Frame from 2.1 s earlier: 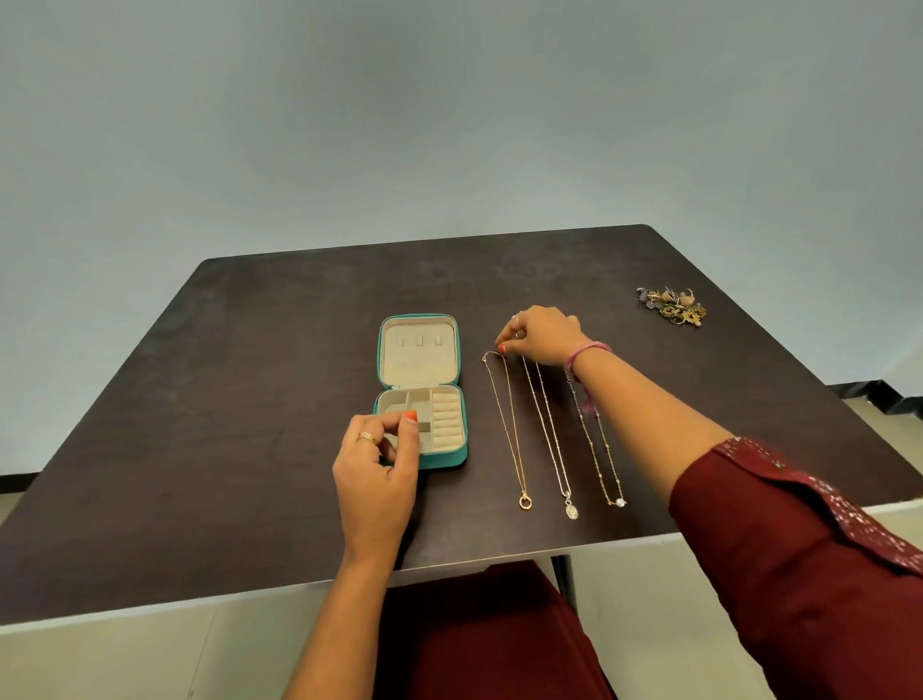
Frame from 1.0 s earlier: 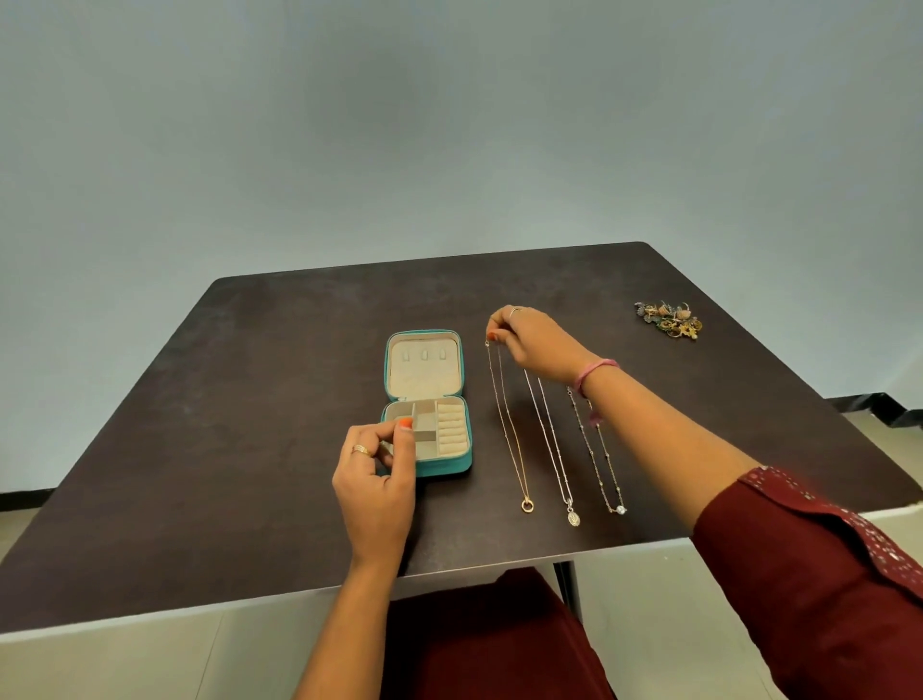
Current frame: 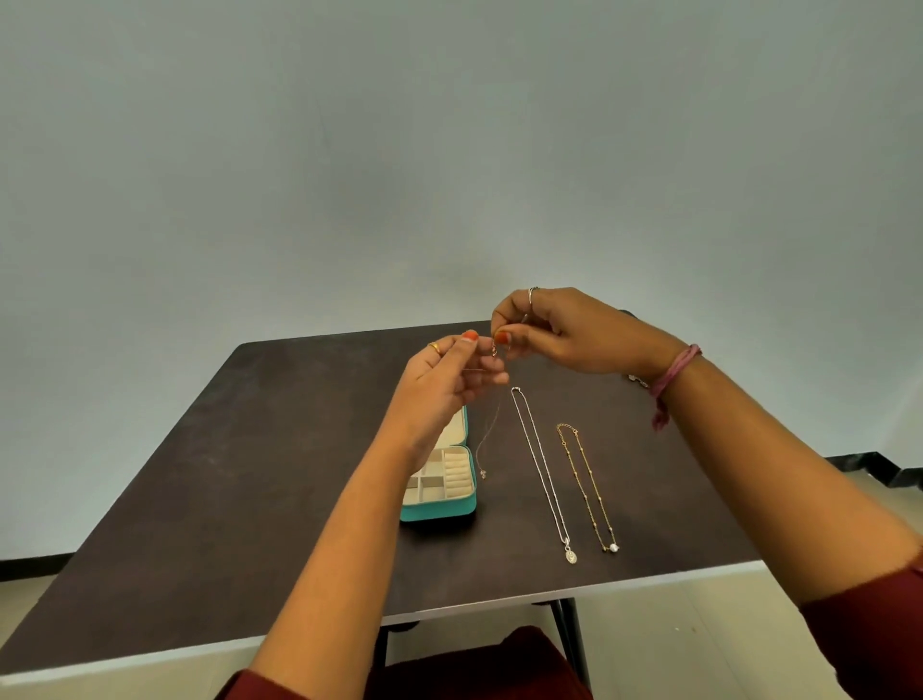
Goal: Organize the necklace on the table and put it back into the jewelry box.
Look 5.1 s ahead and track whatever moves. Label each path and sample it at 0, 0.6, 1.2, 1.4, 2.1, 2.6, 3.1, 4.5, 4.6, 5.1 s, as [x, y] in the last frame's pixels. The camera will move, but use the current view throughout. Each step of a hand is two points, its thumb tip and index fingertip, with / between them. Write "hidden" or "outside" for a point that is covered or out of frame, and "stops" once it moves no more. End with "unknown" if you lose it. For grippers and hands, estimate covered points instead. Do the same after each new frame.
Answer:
gold chain necklace with ring pendant: [490, 408] [478, 423] [461, 398] [452, 396] [501, 397] [464, 387] [446, 359] [463, 376] stops
left hand: [472, 337]/[498, 346] [478, 328]/[501, 333] [408, 260]/[436, 260] [418, 262]/[441, 266] [482, 330]/[499, 346] [444, 302]/[488, 324] [415, 286]/[435, 273] [477, 357]/[495, 356] [478, 364]/[496, 357] [475, 366]/[499, 354]
right hand: [502, 329]/[493, 334] [498, 322]/[480, 312] [482, 372]/[464, 365] [465, 403]/[448, 396] [486, 323]/[485, 352] [503, 351]/[491, 374] [500, 367]/[488, 345] [509, 349]/[490, 345] [513, 349]/[492, 346] [521, 355]/[501, 350]

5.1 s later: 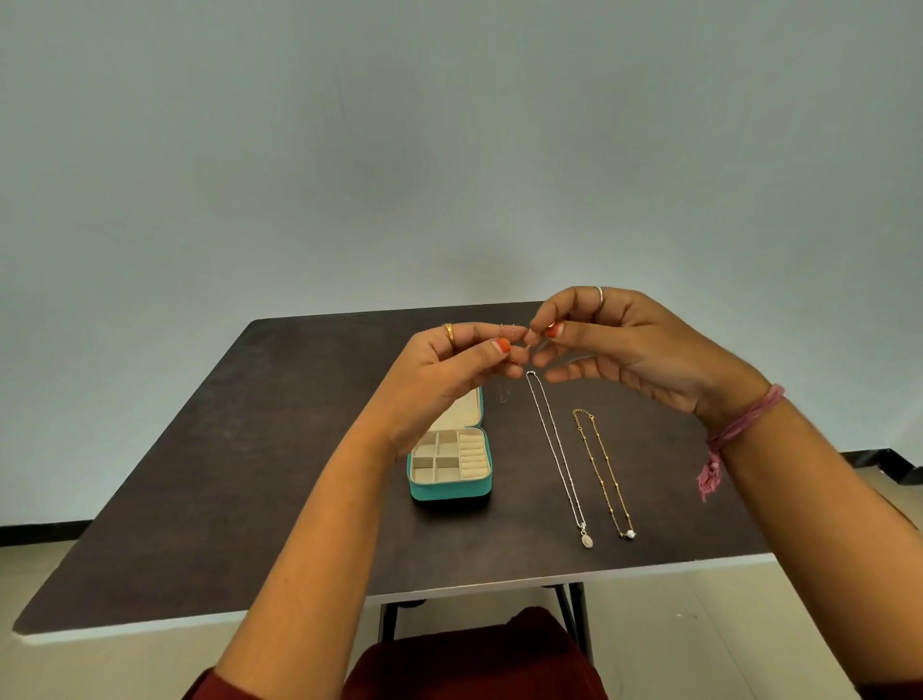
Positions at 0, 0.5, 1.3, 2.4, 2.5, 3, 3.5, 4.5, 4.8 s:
gold chain necklace with ring pendant: [515, 352] [511, 355] [502, 371] [495, 400] [495, 396] [484, 390] [479, 404] [470, 394] [468, 396]
left hand: [501, 344]/[527, 332] [499, 346]/[522, 343] [500, 333]/[535, 369] [499, 363]/[504, 415] [492, 358]/[487, 397] [457, 331]/[486, 363] [473, 335]/[484, 398] [451, 382]/[452, 407] [456, 388]/[464, 402]
right hand: [550, 334]/[530, 329] [540, 334]/[523, 329] [524, 362]/[504, 341] [507, 403]/[497, 406] [502, 395]/[494, 403] [506, 390]/[495, 385] [488, 382]/[470, 361] [488, 363]/[476, 374] [476, 372]/[464, 376]

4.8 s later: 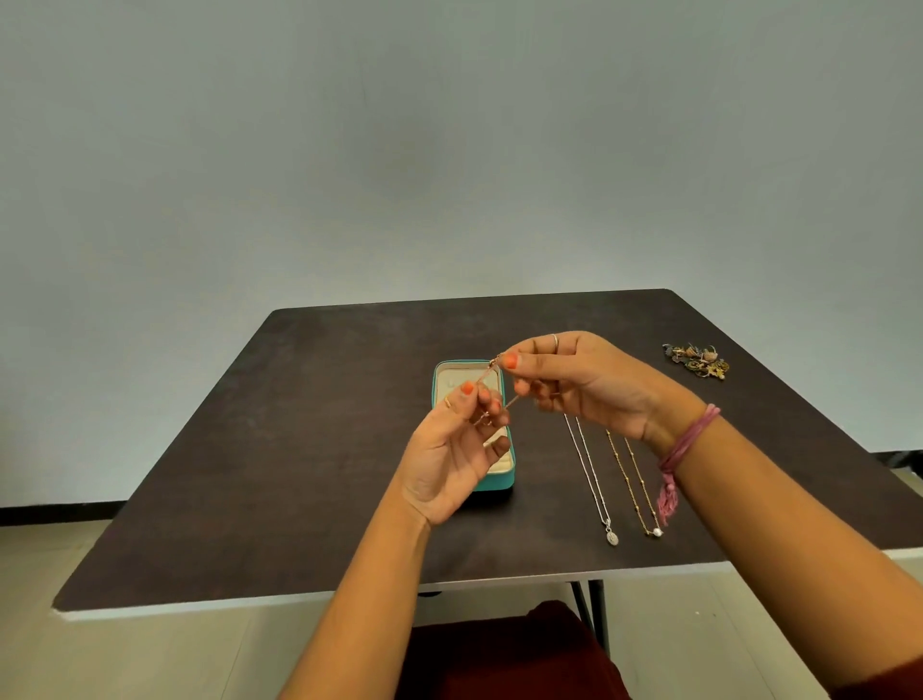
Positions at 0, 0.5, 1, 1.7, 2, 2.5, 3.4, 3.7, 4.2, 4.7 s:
gold chain necklace with ring pendant: [496, 390] [486, 376] [464, 362] [460, 392] [453, 397] [449, 399] [450, 411] stops
left hand: [486, 381]/[493, 396] [486, 395]/[488, 378] [426, 390]/[431, 375] [434, 401]/[429, 403] [436, 404]/[426, 397] [436, 410]/[433, 397] [434, 415]/[433, 406] [431, 412]/[434, 408] [425, 409]/[434, 412] [410, 405]/[425, 404]
right hand: [506, 365]/[493, 369] [486, 348]/[480, 351] [464, 332]/[460, 334] [453, 360]/[452, 358] [445, 367]/[445, 365] [443, 358]/[439, 348] [451, 361]/[455, 344] [532, 344]/[531, 336] [628, 406]/[624, 397] [617, 405]/[611, 401]

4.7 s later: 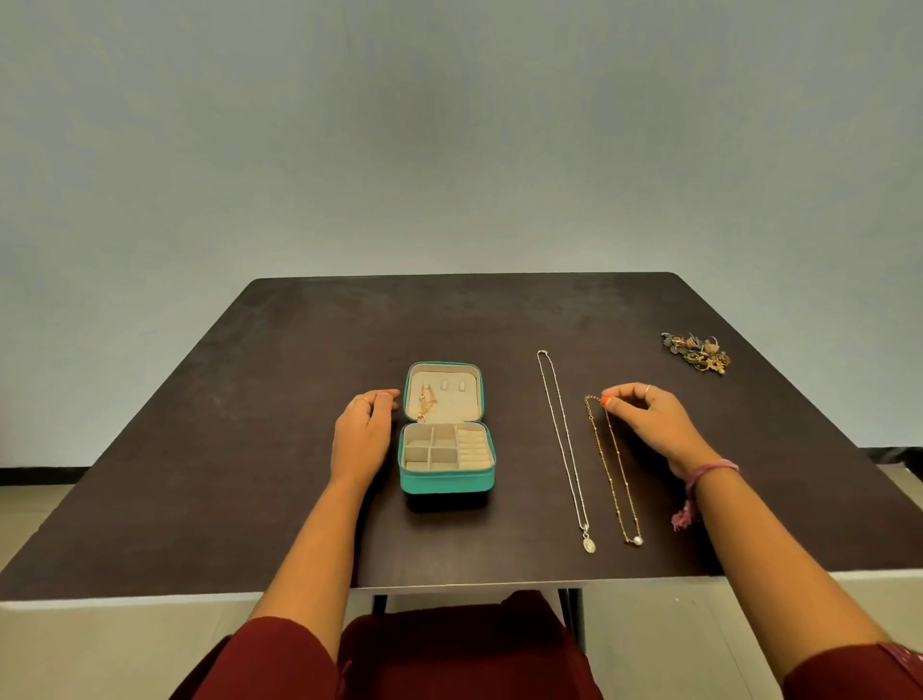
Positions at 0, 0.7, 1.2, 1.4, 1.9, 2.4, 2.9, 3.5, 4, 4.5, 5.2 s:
silver chain necklace with oval pendant: [562, 442] [562, 442] [565, 443] [565, 441] [566, 419] [583, 391] [612, 338] [637, 368] [591, 349] [639, 342] [628, 399]
left hand: [385, 392]/[401, 391] [374, 387]/[394, 389] [372, 387]/[394, 390] [372, 387]/[394, 389] [374, 389]/[392, 387] [379, 375]/[393, 370] [439, 217]/[464, 214] [546, 103]/[584, 140] [549, 108]/[585, 136] [528, 37]/[564, 65] [558, 65]/[596, 95]
right hand: [607, 400]/[601, 395] [551, 346]/[546, 350] [541, 345]/[538, 358] [548, 341]/[539, 358] [565, 298]/[559, 307] [586, 232]/[576, 241] [597, 134]/[586, 144] [589, 78]/[576, 87] [603, 117]/[585, 115] [580, 204]/[564, 206] [512, 284]/[513, 276]

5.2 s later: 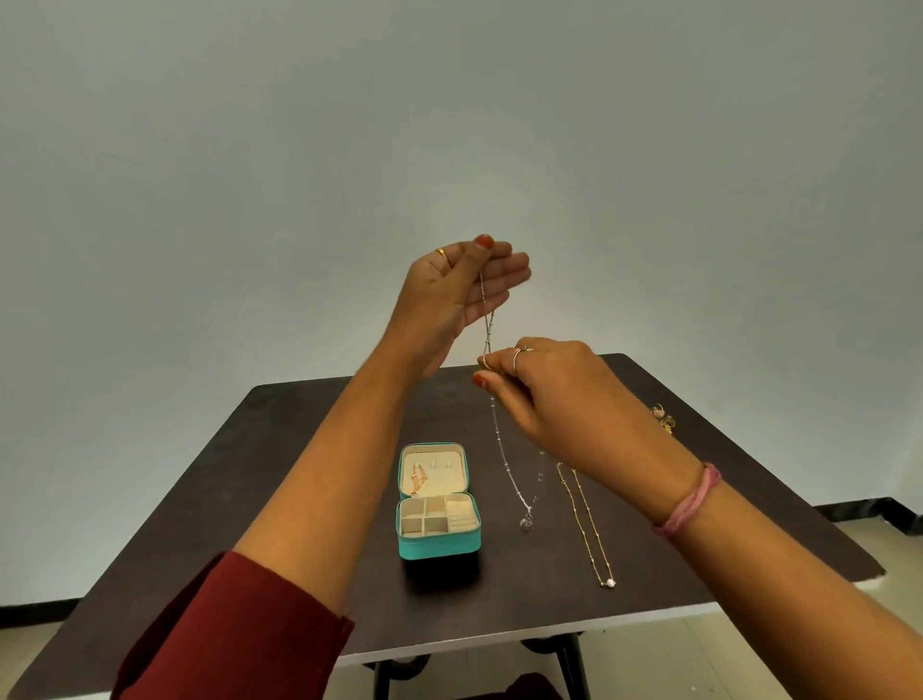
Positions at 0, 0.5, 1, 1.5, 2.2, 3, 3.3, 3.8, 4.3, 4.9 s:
silver chain necklace with oval pendant: [503, 404] [534, 394] [518, 376] [504, 373] [486, 376] [528, 378] [529, 367] [524, 371] [514, 370] [498, 370]
left hand: [485, 241]/[510, 253] [514, 279]/[537, 297] [507, 288]/[535, 324] [471, 269]/[511, 283] [466, 271]/[495, 274] [513, 334]/[535, 347] [511, 330]/[537, 355] [502, 323]/[546, 346] [483, 307]/[534, 316] [465, 306]/[505, 298]
right hand: [469, 368]/[472, 363] [524, 258]/[519, 282] [540, 281]/[529, 295] [525, 337]/[504, 356] [488, 402]/[472, 408] [513, 314]/[508, 344] [531, 301]/[519, 323] [540, 326]/[528, 341] [532, 372]/[517, 367] [510, 407]/[500, 401]

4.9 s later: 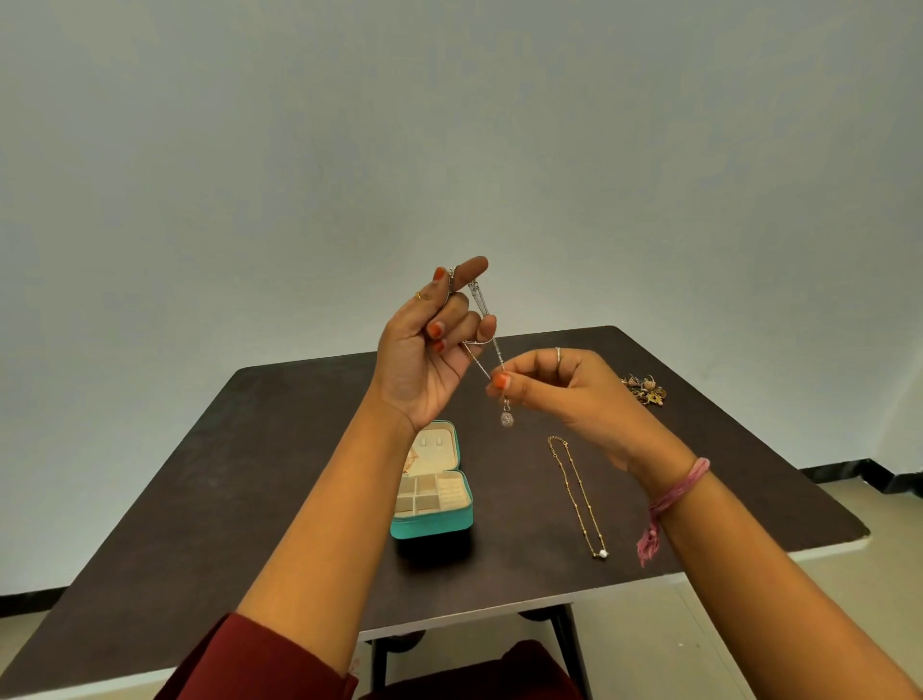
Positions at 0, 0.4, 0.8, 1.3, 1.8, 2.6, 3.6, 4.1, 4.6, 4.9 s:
silver chain necklace with oval pendant: [486, 343] [480, 337] [480, 335] [480, 333] [473, 333] [475, 330] [474, 359] [494, 387] [494, 399] [500, 381]
left hand: [450, 275]/[492, 266] [440, 275]/[479, 263] [438, 273]/[476, 261] [432, 275]/[469, 261] [436, 278]/[470, 264] [438, 277]/[471, 261] [449, 305]/[475, 290] [503, 335]/[527, 346] [518, 337]/[509, 392] [504, 329]/[516, 380]
right hand: [499, 381]/[489, 375] [495, 400]/[493, 373] [494, 393]/[509, 380] [505, 387]/[515, 374] [501, 396]/[493, 382] [496, 389]/[499, 369] [497, 400]/[492, 386] [506, 392]/[497, 388] [511, 379]/[505, 372] [519, 360]/[504, 344]

